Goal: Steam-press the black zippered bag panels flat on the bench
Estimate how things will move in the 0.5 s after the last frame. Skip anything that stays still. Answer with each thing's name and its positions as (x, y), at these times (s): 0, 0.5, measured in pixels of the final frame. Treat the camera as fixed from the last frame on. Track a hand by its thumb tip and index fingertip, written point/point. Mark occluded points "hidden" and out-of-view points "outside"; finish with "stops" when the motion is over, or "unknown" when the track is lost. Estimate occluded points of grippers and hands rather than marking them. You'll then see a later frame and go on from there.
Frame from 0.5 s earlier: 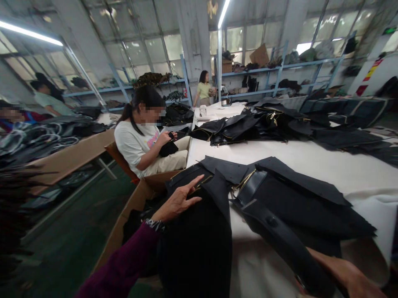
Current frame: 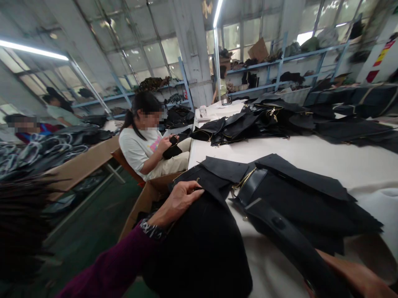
black zippered bag panel: (199, 240) outside
left hand: (205, 191)/(205, 196) (181, 210)/(173, 228)

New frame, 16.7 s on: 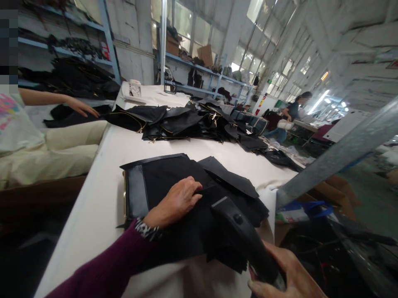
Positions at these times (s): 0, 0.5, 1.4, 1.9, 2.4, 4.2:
black handheld electric tool: (235, 235) (228, 223) (224, 217) (221, 214) (226, 225) hidden
black zippered bag panel: (174, 211) (172, 210) (173, 213) (170, 210) (169, 211) (163, 228)
left hand: (199, 193)/(204, 191) (201, 194)/(205, 196) (199, 192)/(201, 188) (200, 194)/(205, 192) (199, 194)/(203, 192) (125, 234)/(127, 248)

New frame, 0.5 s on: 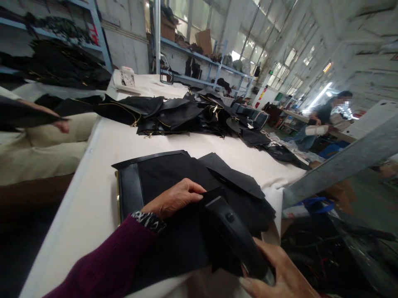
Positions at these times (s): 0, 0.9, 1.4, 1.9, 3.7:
black handheld electric tool: (238, 234) (232, 227) (230, 223) (235, 236) hidden
black zippered bag panel: (173, 219) (174, 222) (170, 219) (169, 219) (162, 252)
left hand: (206, 199)/(211, 201) (203, 197)/(205, 192) (204, 199)/(210, 196) (203, 199)/(207, 196) (111, 268)/(117, 278)

